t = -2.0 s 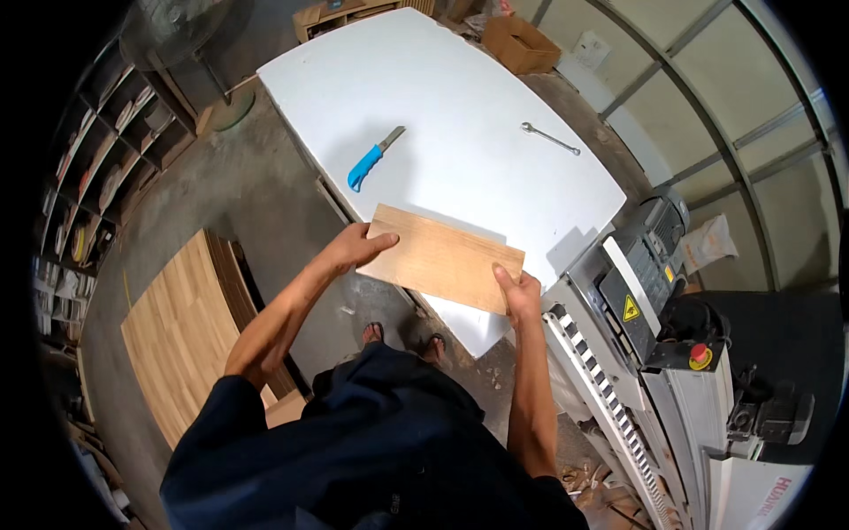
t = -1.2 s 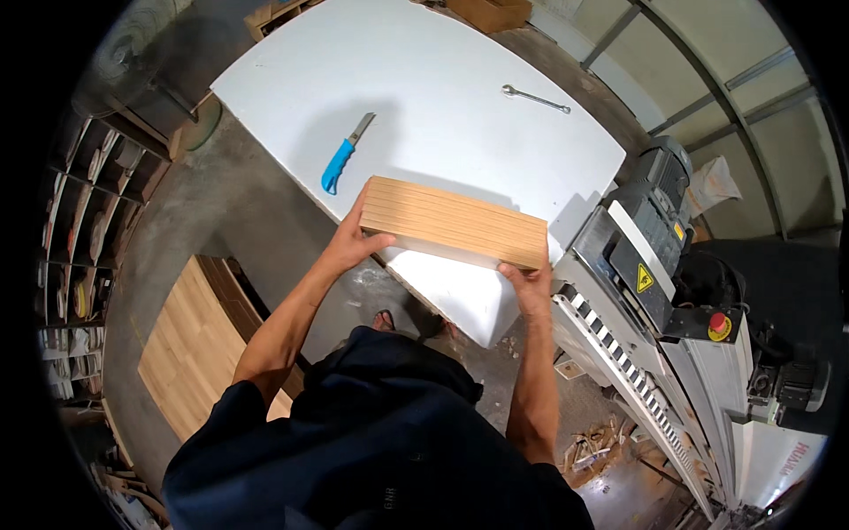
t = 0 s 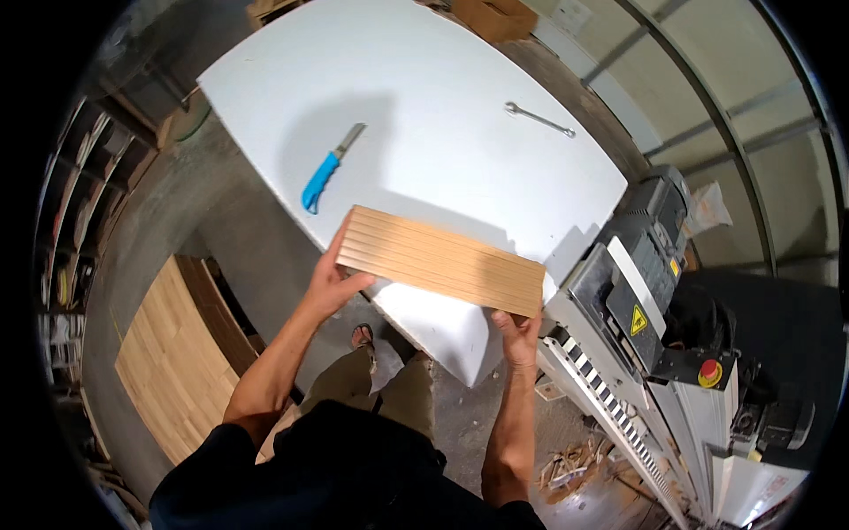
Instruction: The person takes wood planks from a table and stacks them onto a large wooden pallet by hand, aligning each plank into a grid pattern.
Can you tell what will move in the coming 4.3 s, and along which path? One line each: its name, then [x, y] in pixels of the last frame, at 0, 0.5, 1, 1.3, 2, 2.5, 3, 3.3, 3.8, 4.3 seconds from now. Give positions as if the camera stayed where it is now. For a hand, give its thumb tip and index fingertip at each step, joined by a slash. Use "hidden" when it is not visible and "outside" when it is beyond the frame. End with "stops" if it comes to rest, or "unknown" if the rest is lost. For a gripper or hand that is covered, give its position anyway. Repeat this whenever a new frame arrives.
thick bundle of wood planks: [442, 261] [445, 262] [348, 364] [300, 465] outside [280, 529] [256, 480] [255, 466] [243, 467] [236, 470]
left hand: [376, 279]/[353, 215] [365, 281]/[346, 200] [265, 329]/[282, 317] [231, 443]/[248, 422] outside [284, 529]/[288, 522] [258, 481]/[260, 473] [254, 463]/[258, 458] [245, 464]/[244, 462] [244, 464]/[249, 462]
right hand: [494, 312]/[521, 281] [498, 314]/[529, 273] [453, 271]/[438, 267] [335, 343]/[339, 338] [297, 491]/[303, 478] [289, 487]/[297, 478] [285, 450]/[288, 443] [281, 437]/[284, 433] [266, 441]/[271, 439] [255, 441]/[259, 439]

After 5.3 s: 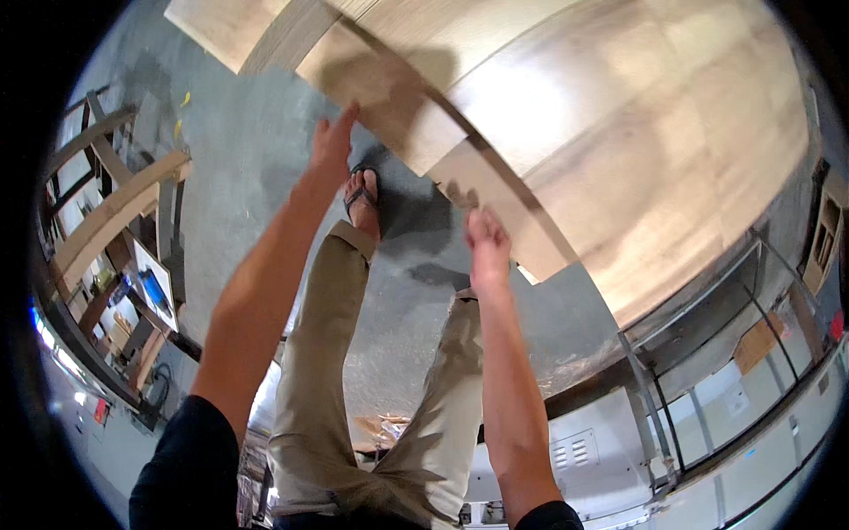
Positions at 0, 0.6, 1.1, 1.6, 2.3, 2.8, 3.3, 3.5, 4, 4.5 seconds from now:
single wood plank: hidden hidden hidden [645, 526] [693, 488] [582, 436] [497, 193] [494, 185] [505, 191] [496, 184]
left hand: [357, 108]/[339, 120] [341, 371]/[346, 371] [431, 387]/[432, 382] [477, 384]/[473, 388] [638, 489]/[642, 477] [559, 425]/[559, 408] [492, 191]/[488, 182] [486, 191]/[478, 185] [512, 212]/[476, 193] [513, 226]/[493, 190]
right hand: [474, 215]/[478, 210] [521, 435]/[515, 429] [513, 475]/[511, 468] [623, 519]/[626, 521] [665, 496]/[688, 493] [585, 471]/[622, 451] [525, 456]/[554, 439] [523, 458]/[551, 441] [534, 454]/[564, 436] [541, 451]/[573, 435]

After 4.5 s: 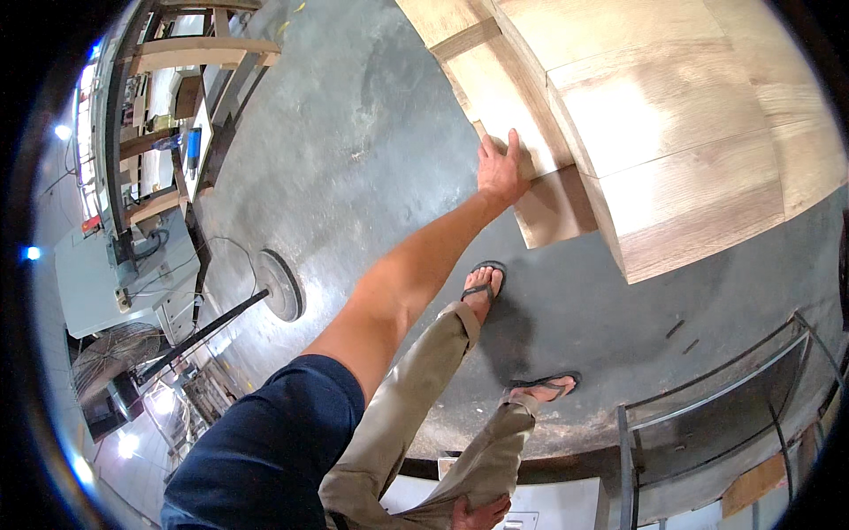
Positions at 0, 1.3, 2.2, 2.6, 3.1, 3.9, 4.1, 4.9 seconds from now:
single wood plank: [508, 106] [507, 138] [536, 161] [535, 166] stops
left hand: [524, 184]/[511, 131] [514, 185]/[511, 180] [525, 211]/[519, 209] [533, 219]/[520, 210] [527, 269]/[519, 251] [445, 391]/[441, 381] [440, 384]/[434, 384] outside
right hand: [458, 497]/[510, 498] [460, 501]/[507, 502] [472, 501]/[521, 501] [472, 499]/[521, 496] [476, 498]/[526, 495] [513, 516]/[518, 509] outside outside

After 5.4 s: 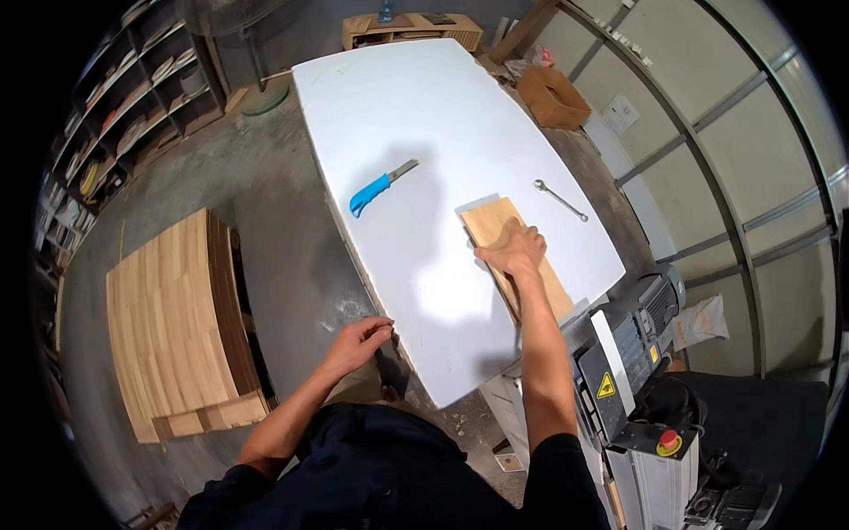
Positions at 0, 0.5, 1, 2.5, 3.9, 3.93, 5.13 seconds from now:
thin bundle of wood planks: [517, 258] [515, 240] [511, 267] [428, 270] [448, 293] [439, 301] [262, 451]
single wood plank: hidden [628, 404] [628, 404] [518, 317] hidden hidden hidden
left hand: [389, 333]/[390, 325] [447, 241]/[462, 214] [450, 239]/[471, 224] [456, 313]/[461, 297] [395, 271]/[402, 251] [391, 275]/[395, 255] [258, 458]/[258, 454]
right hand: [483, 256]/[520, 223] [497, 307]/[535, 296] [502, 331]/[527, 327] [470, 330]/[465, 326] [516, 348]/[518, 348] [514, 346]/[517, 346] [295, 442]/[297, 434]

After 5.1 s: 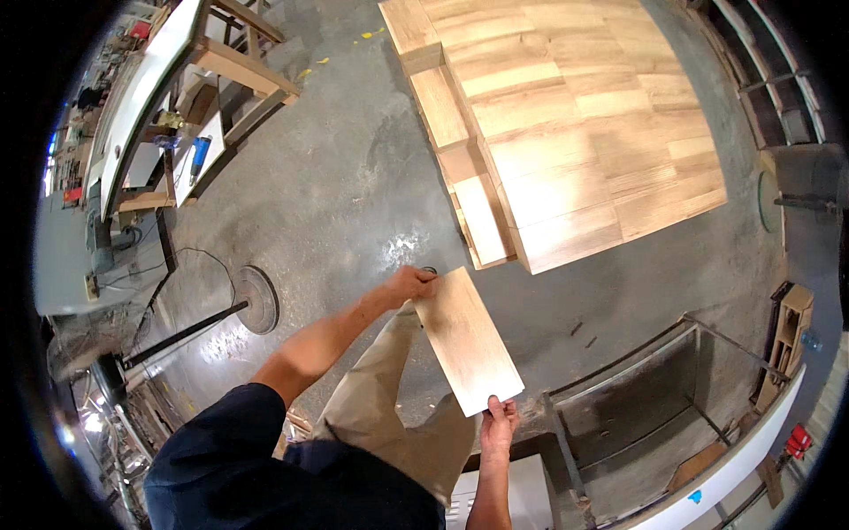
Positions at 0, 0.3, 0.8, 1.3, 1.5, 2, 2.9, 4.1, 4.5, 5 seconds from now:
single wood plank: [484, 219] [484, 219] [475, 201] [471, 190] [471, 190] [471, 190] [471, 190] hidden hidden hidden
thin bundle of wood planks: [467, 341] [491, 324] [505, 317] [498, 274] [498, 263] [501, 261] [498, 275] [443, 99] stops
left hand: [434, 290]/[437, 281] [460, 251]/[455, 239] [482, 248]/[485, 214] [467, 240]/[455, 221] [470, 253]/[462, 256] [477, 248]/[473, 254] [487, 260]/[486, 259] [429, 105]/[429, 107] [430, 101]/[431, 105] [382, 85]/[387, 89]
right hand: [494, 403]/[503, 399] [503, 386]/[514, 384] [518, 368]/[527, 366] [511, 323]/[519, 316] [509, 313]/[517, 305] [521, 306]/[522, 304] [518, 334]/[518, 337] [471, 159]/[477, 164] [468, 158]/[472, 159] [462, 175]/[461, 179]

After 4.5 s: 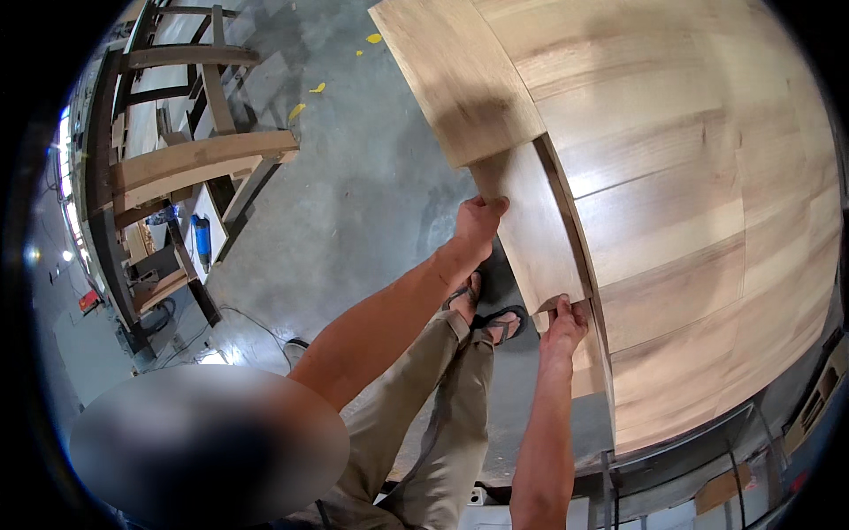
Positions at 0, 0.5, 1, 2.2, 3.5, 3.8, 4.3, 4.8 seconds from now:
thin bundle of wood planks: [531, 228] [541, 258] [541, 258] [541, 258] [541, 258] [541, 258] [541, 258] [547, 263]
tall stack of wood planks: [459, 79] [459, 79] [459, 79] [434, 131] [461, 113] [470, 91] [451, 129] [453, 103]
left hand: [506, 204]/[507, 206] [421, 177]/[430, 177] [427, 31]/[436, 47] unknown
right hand: [562, 297]/[567, 296] [553, 332]/[552, 333] [493, 326]/[501, 326] [474, 195]/[467, 180] [486, 223]/[491, 193] [494, 216]/[500, 185] [494, 220]/[496, 187] [533, 330]/[536, 280]

